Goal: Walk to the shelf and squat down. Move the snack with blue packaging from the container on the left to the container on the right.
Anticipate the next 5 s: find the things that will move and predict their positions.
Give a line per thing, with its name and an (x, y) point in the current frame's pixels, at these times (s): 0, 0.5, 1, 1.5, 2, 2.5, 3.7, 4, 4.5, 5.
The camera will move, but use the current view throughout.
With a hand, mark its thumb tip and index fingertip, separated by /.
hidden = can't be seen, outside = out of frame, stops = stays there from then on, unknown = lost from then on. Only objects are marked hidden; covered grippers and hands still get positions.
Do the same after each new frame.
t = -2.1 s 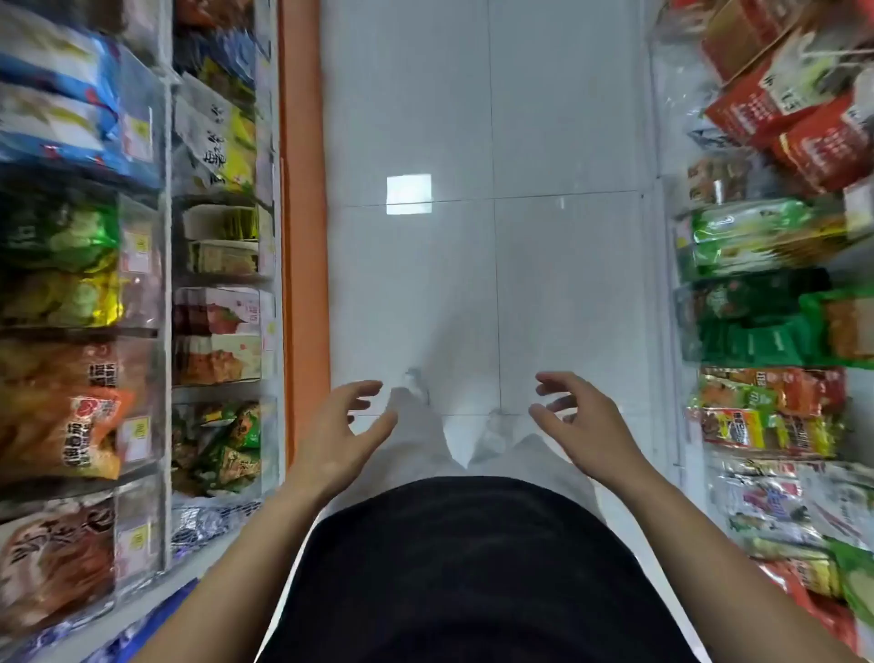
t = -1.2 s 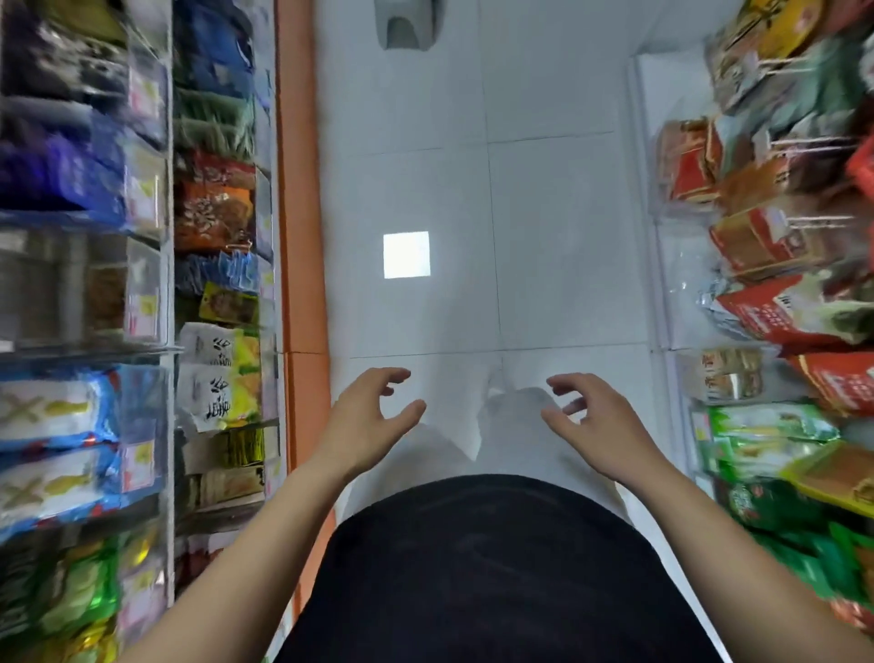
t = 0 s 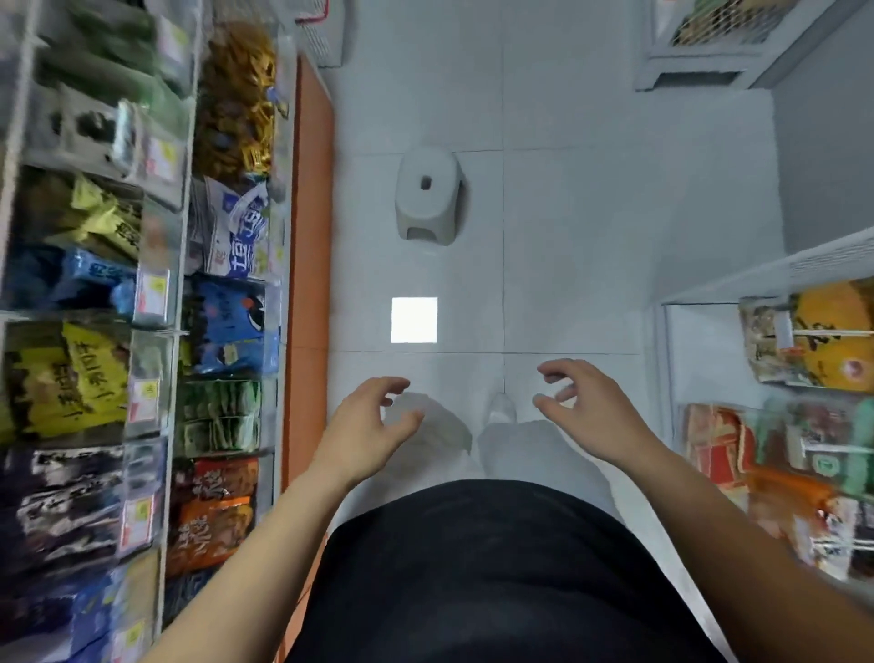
blue and green snack packet: hidden hidden hidden hidden hidden (240, 120) (229, 106) (226, 93) hidden hidden
blue and green snack packet: hidden hidden hidden hidden hidden (230, 106) (226, 93) (225, 77) (215, 65) hidden
left hand: (421, 405)/(410, 378) (375, 131)/(370, 136) outside outside (248, 40)/(244, 57) (257, 119)/(248, 128) (228, 110)/(222, 110) (226, 98)/(221, 94) (210, 133)/(190, 137) (191, 138)/(183, 146)
right hand: (535, 396)/(536, 368) (480, 159)/(484, 144) outside outside outside (243, 98)/(229, 91) (232, 95)/(214, 90) (228, 92)/(213, 82) (209, 68)/(196, 62) (196, 116)/(184, 121)

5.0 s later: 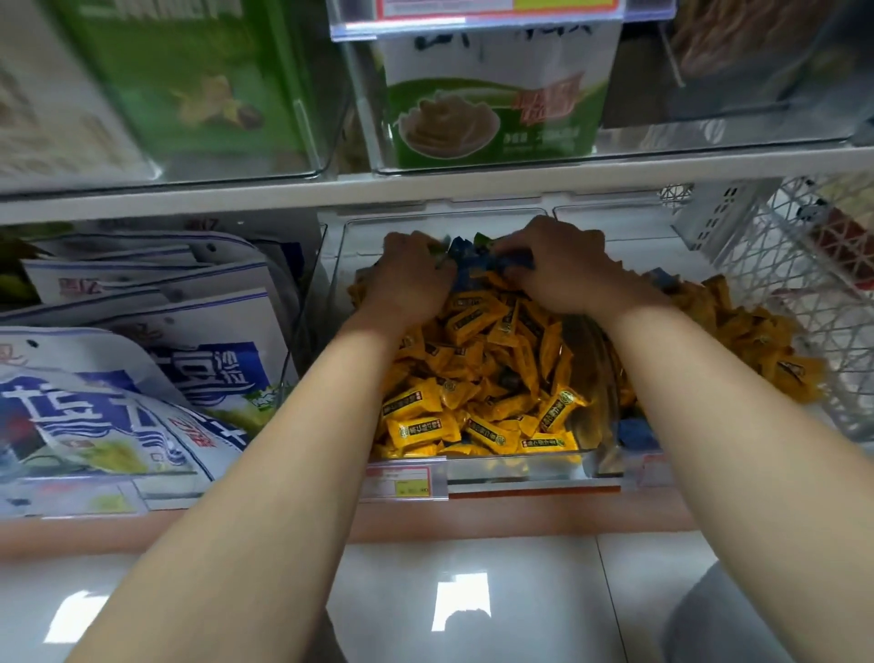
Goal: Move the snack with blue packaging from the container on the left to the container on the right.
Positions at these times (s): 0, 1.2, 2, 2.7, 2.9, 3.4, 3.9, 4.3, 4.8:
blue and green snack packet: (457, 256) (627, 276) hidden hidden hidden hidden hidden hidden hidden
blue and green snack packet: (505, 260) (701, 278) hidden hidden hidden hidden hidden hidden hidden
blue and green snack packet: (345, 417) (345, 417) (345, 411) (345, 406) (345, 387) (462, 330) (450, 347) (361, 339) (256, 352)
blue and green snack packet: hidden hidden hidden (354, 446) (354, 446) (360, 418) (366, 392) (289, 350) (194, 368)
blue and green snack packet: hidden hidden hidden hidden hidden hidden hidden (313, 462) (329, 450)
left hand: (449, 262)/(436, 252) (667, 301)/(618, 257) (422, 396)/(409, 345) (355, 431)/(359, 382) (352, 399)/(348, 358) (406, 404)/(391, 358) (380, 382)/(379, 350) (356, 334)/(342, 291) (265, 353)/(249, 299)
right hand: (505, 263)/(492, 245) (692, 273)/(683, 239) (438, 395)/(422, 328) (386, 429)/(367, 360) (416, 417)/(400, 340) (462, 308)/(438, 293) (444, 327)/(438, 302) (376, 329)/(387, 309) (336, 424)/(328, 405)

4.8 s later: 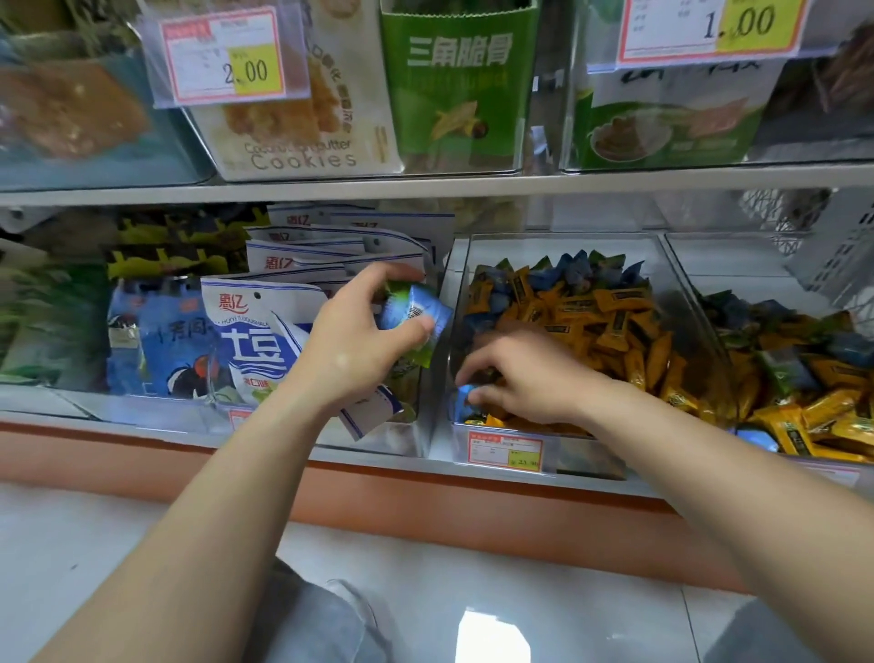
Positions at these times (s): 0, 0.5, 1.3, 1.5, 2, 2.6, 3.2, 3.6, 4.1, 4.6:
blue and green snack packet: (417, 317) (605, 306) hidden hidden hidden hidden hidden hidden hidden hidden
blue and green snack packet: (397, 309) (582, 315) hidden hidden hidden hidden hidden hidden hidden hidden
blue and green snack packet: (467, 403) (638, 348) hidden hidden hidden hidden hidden hidden hidden hidden
bunch of blue and green snack packets: hidden hidden (614, 266) (620, 279) (620, 248) (757, 303) (729, 290) hidden hidden hidden
blue and green snack packet: hidden hidden hidden hidden hidden hidden (636, 277) (629, 284) (598, 303) (677, 257)
left hand: (428, 316)/(420, 273) (611, 311)/(579, 272) (631, 269)/(609, 241) (621, 290)/(605, 270) (629, 241)/(617, 219) (720, 294)/(733, 268) (655, 295)/(627, 277) (601, 288)/(618, 269) (578, 310)/(568, 323) (606, 297)/(601, 288)
right hand: (461, 394)/(454, 378) (653, 267)/(585, 281) (721, 287)/(732, 265) (684, 293)/(678, 273) (659, 249)/(676, 192) (738, 262)/(743, 246) (700, 284)/(694, 264) (681, 278)/(677, 238) (605, 301)/(589, 291) (669, 263)/(669, 233)

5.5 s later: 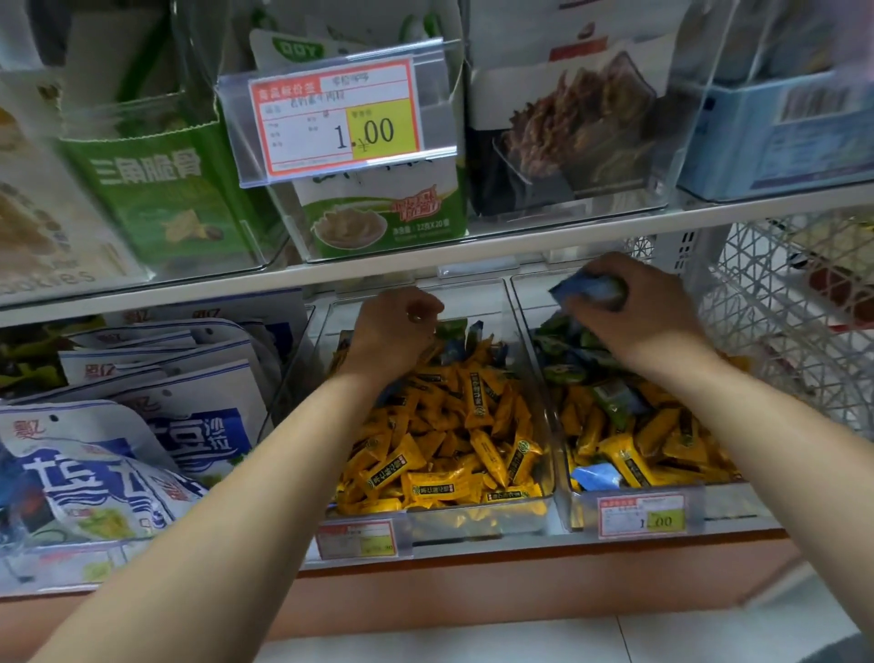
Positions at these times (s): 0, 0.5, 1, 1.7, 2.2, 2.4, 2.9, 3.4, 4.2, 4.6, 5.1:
blue and green snack packet: (590, 290) (559, 330) hidden hidden hidden hidden hidden hidden hidden hidden hidden
blue and green snack packet: hidden (455, 342) (445, 309) (580, 291) hidden hidden hidden hidden hidden hidden hidden
blue and green snack packet: hidden hidden hidden (505, 422) (452, 372) (490, 336) (555, 329) hidden hidden hidden hidden
blue and green snack packet: hidden (379, 389) (379, 389) (379, 389) (378, 383) (378, 381) (381, 363) (472, 334) (503, 330) stops
left hand: (433, 312)/(445, 304) (456, 360)/(454, 334) (435, 301)/(431, 286) (519, 362)/(509, 363) (464, 384)/(449, 353) (396, 384)/(386, 346) (383, 370)/(370, 347) (414, 356)/(411, 346) (444, 358)/(435, 336) (441, 350)/(430, 332) (439, 365)/(425, 346)
right hand: (562, 291)/(573, 276) (535, 334)/(533, 315) (502, 318)/(491, 289) (569, 285)/(566, 253) (449, 380)/(432, 342) (492, 342)/(480, 319) (550, 318)/(543, 290) (474, 342)/(455, 316) (507, 327)/(490, 301) stops

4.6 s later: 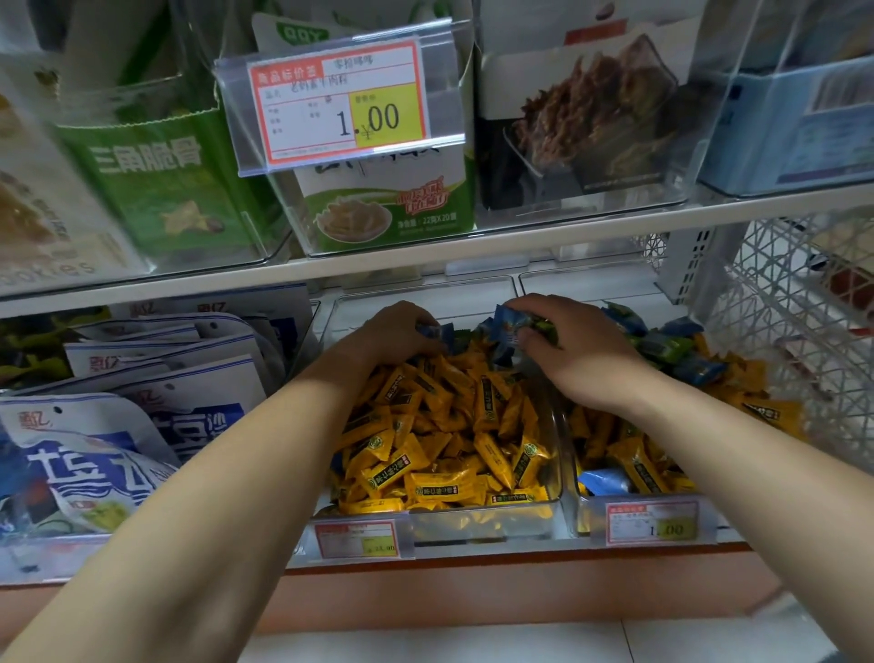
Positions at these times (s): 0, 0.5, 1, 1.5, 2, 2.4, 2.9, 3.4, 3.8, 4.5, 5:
blue and green snack packet: (516, 325) (517, 328) (513, 319) (531, 320) (665, 275) hidden hidden hidden hidden hidden hidden
bunch of blue and green snack packets: (442, 336) (442, 345) (417, 297) (480, 295) (629, 272) hidden hidden hidden hidden hidden hidden
blue and green snack packet: hidden hidden hidden hidden hidden hidden hidden (331, 398) (331, 398) (327, 376) (259, 397)
left hand: (447, 348)/(436, 330) (445, 363)/(431, 344) (417, 281)/(404, 273) (504, 294)/(498, 296) (656, 267)/(603, 267) (499, 338)/(502, 323) (401, 430)/(410, 401) (318, 462)/(319, 415) (302, 459)/(296, 394) (297, 419)/(282, 360) (243, 393)/(235, 367)
right hand: (519, 325)/(504, 295) (520, 327)/(505, 298) (517, 313)/(511, 291) (555, 289)/(532, 295) (653, 278)/(647, 269) (590, 304)/(579, 297) (401, 450)/(383, 374) (352, 416)/(340, 379) (389, 419)/(399, 391) (312, 380)/(329, 356) (353, 453)/(347, 433)

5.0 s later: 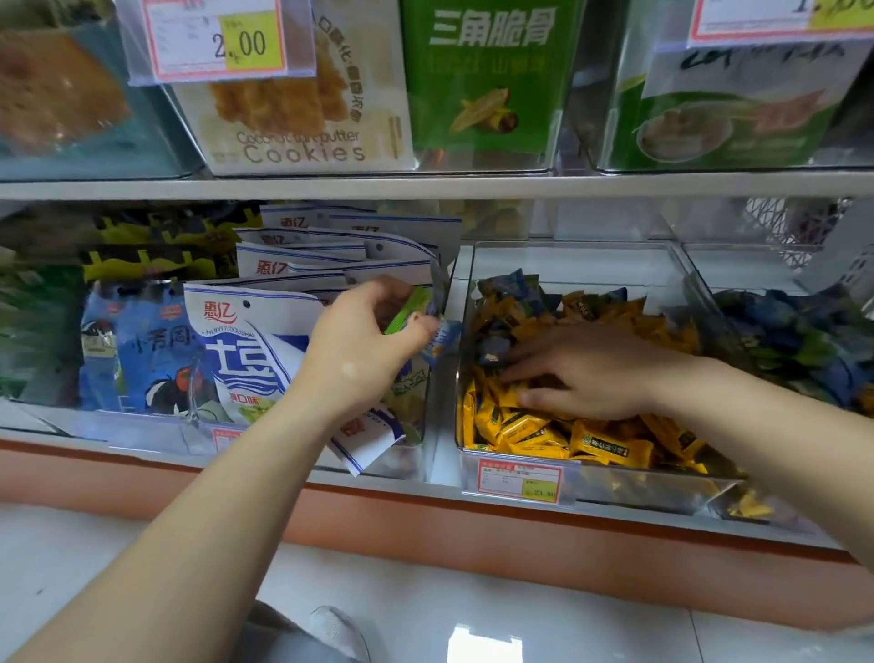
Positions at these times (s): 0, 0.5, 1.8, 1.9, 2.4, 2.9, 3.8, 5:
blue and green snack packet: (425, 325) (434, 343) (467, 336) (452, 340) outside outside (674, 635) (426, 364)
blue and green snack packet: (493, 347) (496, 354) (502, 329) (486, 329) (577, 592) outside (628, 617) (408, 381)
left hand: (433, 316)/(420, 289) (436, 332)/(428, 311) (509, 351)/(498, 298) (503, 343)/(493, 316) (589, 621)/(588, 584) outside (688, 658)/(649, 615) (435, 388)/(425, 365)
right hand: (515, 396)/(495, 376) (498, 357)/(478, 341) (519, 323)/(514, 313) (513, 320)/(508, 313) (635, 502)/(639, 510) outside (647, 624)/(647, 598) (499, 337)/(503, 335)

